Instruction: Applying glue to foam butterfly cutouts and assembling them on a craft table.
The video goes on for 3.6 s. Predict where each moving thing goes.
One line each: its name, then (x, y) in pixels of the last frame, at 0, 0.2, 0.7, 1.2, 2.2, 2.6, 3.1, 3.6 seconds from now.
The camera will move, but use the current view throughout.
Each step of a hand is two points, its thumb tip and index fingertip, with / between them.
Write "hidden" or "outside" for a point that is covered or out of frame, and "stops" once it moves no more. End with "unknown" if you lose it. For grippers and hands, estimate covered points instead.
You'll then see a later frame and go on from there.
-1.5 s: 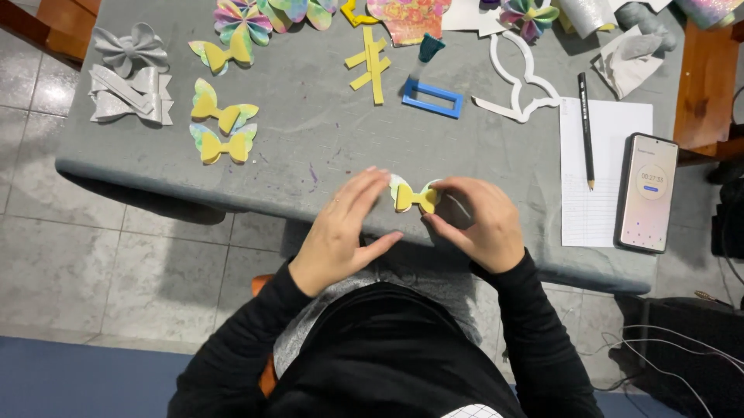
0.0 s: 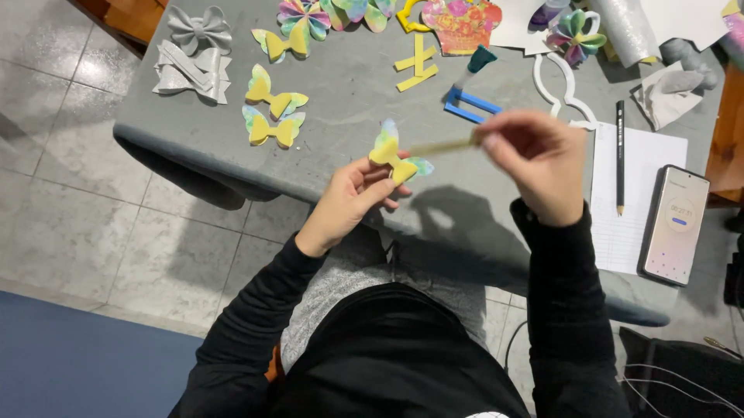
yellow and pastel butterfly bow: (394, 160) (405, 172) (409, 174) (414, 178) (422, 185) (432, 192) (443, 201) (442, 192)
narrow yellow foam strip: (444, 146) (409, 172) (416, 171) (422, 173) (425, 182) (432, 191) (442, 200) (441, 191)
left hand: (397, 181)/(405, 154) (406, 202)/(417, 164) (409, 185)/(420, 171) (412, 186)/(423, 174) (412, 191)/(424, 182) (424, 201)/(427, 188) (437, 207)/(440, 169) (440, 197)/(443, 180)
right hand: (472, 141)/(479, 124) (439, 168)/(444, 153) (430, 165)/(437, 145) (426, 170)/(433, 147) (436, 177)/(445, 163) (437, 179)/(443, 160) (437, 187)/(443, 165) (442, 178)/(453, 161)

